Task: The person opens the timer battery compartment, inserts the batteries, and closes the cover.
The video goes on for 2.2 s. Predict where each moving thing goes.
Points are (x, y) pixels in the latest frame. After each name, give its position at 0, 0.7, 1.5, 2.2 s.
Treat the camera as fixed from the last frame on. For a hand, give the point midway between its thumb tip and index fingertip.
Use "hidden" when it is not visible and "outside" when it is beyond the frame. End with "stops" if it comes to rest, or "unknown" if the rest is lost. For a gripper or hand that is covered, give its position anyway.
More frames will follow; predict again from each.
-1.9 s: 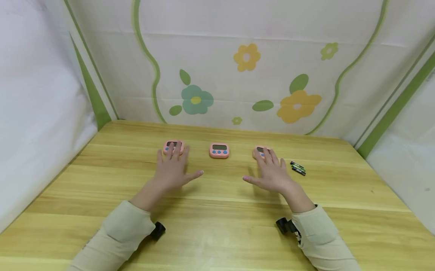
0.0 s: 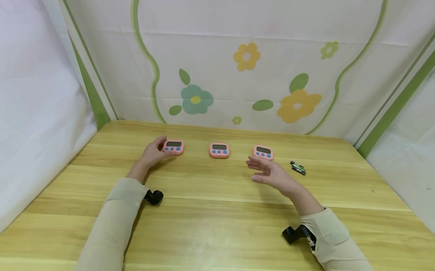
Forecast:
pink digital timer: (174, 148) (175, 148) (184, 145) (213, 161)
left hand: (169, 144) (170, 147) (181, 146) (210, 162)
right hand: (251, 167) (249, 170) (248, 168) (239, 169)

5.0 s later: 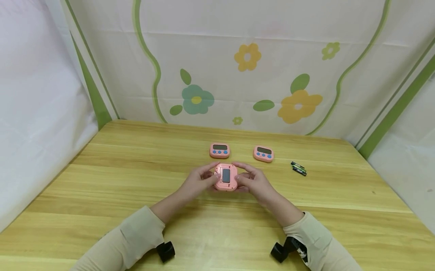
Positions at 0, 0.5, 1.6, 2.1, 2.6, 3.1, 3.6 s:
pink digital timer: (226, 177) (228, 186) (228, 188) (228, 188) (228, 187) stops
pink battery cover: (234, 177) (236, 185) (236, 187) (235, 187) (236, 186) (239, 184) (238, 181)
left hand: (220, 171) (223, 181) (223, 183) (223, 183) (223, 182) stops
right hand: (234, 172) (233, 181) (232, 183) (232, 183) (233, 182) (238, 179) (239, 175)

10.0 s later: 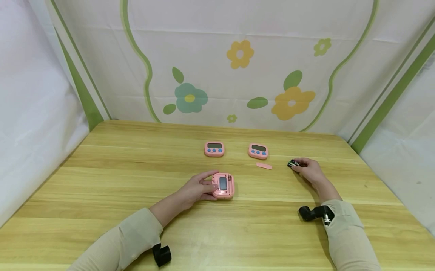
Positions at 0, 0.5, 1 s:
black and green battery: (295, 162) (294, 162) (299, 153)
right hand: (295, 163) (295, 163) (298, 155)

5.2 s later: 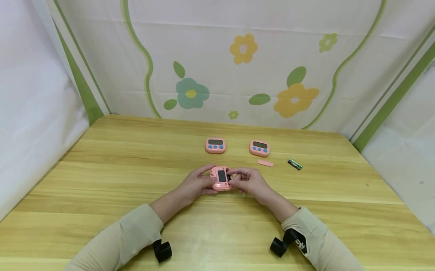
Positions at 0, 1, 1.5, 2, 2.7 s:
right hand: (229, 179) (229, 178) (229, 178) (232, 176) (269, 160)

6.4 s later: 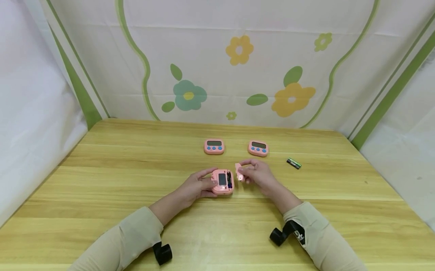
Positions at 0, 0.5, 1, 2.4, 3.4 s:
pink battery cover: (239, 172) (233, 177) (230, 179) (230, 180) (229, 171)
right hand: (239, 168) (233, 172) (229, 174) (227, 174) (230, 169)

